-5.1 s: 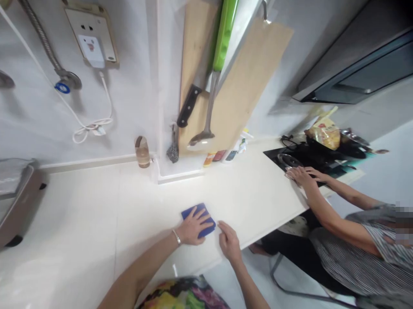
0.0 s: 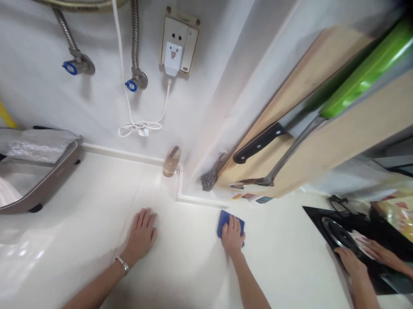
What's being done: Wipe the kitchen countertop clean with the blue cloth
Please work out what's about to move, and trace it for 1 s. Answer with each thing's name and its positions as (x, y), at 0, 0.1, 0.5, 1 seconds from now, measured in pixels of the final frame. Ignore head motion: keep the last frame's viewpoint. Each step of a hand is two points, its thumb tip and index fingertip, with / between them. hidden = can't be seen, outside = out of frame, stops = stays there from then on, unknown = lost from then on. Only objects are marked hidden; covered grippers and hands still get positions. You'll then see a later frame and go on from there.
blue cloth: (231, 227) (224, 227) (176, 224) (178, 225)
left hand: (154, 229)/(155, 215) (153, 230)/(155, 216) (153, 229)/(154, 216) (174, 228)/(178, 219)
right hand: (226, 225)/(229, 216) (219, 224)/(223, 215) (171, 225)/(176, 211) (227, 298)/(230, 280)

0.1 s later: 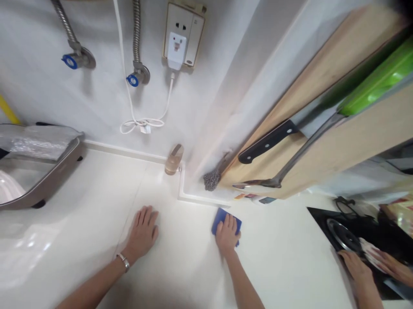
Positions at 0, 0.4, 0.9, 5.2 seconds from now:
blue cloth: (226, 226) (178, 222) (180, 223) (149, 204)
left hand: (156, 227)/(158, 213) (155, 227)/(157, 213) (176, 226)/(181, 217) (160, 210)/(163, 196)
right hand: (222, 223)/(226, 214) (174, 223)/(178, 209) (229, 297)/(232, 280) (227, 296)/(234, 280)

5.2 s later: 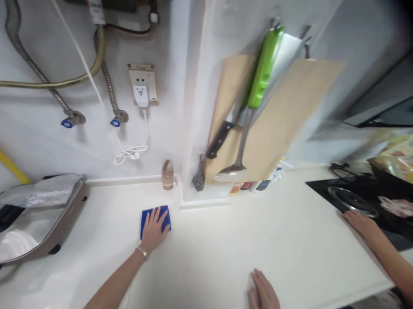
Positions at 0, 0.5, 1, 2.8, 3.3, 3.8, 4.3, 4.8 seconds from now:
blue cloth: (156, 222) (224, 251) (228, 253) (281, 195) (279, 189) (267, 211) (257, 258) (262, 223)
left hand: (167, 225)/(167, 211) (241, 260)/(235, 238) (165, 245)/(159, 232) unknown
right hand: (250, 291)/(253, 273) (255, 289)/(254, 274) (221, 257)/(220, 240) (272, 193)/(271, 187) (269, 188)/(268, 182) (259, 209)/(259, 199) (246, 269)/(241, 249) (253, 224)/(251, 213)

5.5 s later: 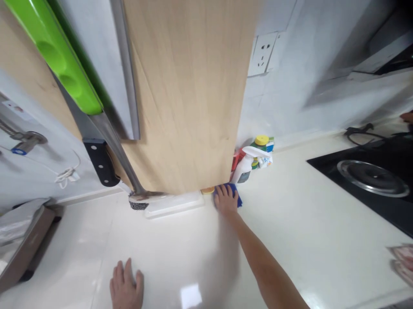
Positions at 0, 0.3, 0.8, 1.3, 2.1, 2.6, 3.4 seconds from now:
blue cloth: (228, 195) (230, 200) (263, 247) (210, 299) outside outside outside
left hand: (137, 274)/(129, 261) (137, 275)/(129, 263) (138, 277)/(130, 264) (140, 276)/(131, 262) (140, 279)/(135, 264) outside outside
right hand: (218, 196)/(218, 187) (221, 202)/(220, 191) (252, 247)/(251, 230) outside/(200, 282) outside/(269, 290) outside outside/(111, 305)

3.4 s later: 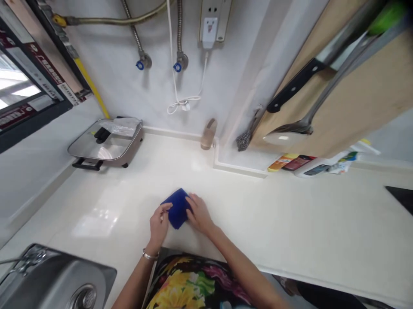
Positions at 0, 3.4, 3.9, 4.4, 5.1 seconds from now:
blue cloth: (177, 208) (152, 142) (151, 145) (181, 174) (234, 219)
left hand: (166, 210)/(170, 203) (158, 144)/(160, 138) (159, 149)/(159, 142) (190, 181)/(192, 170) (224, 222)/(232, 213)

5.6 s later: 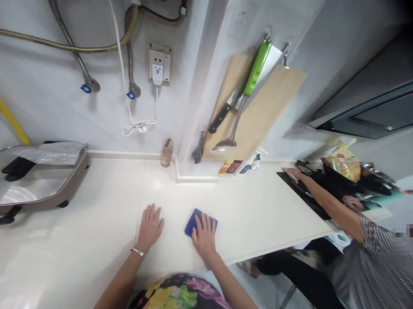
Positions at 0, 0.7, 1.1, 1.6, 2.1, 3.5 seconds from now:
blue cloth: (201, 226) (220, 211) (222, 199) (213, 195) (174, 196) (246, 240)
right hand: (195, 229)/(196, 216) (215, 214)/(215, 204) (217, 199)/(218, 191) (206, 194)/(209, 186) (168, 201)/(166, 190) (238, 238)/(247, 231)

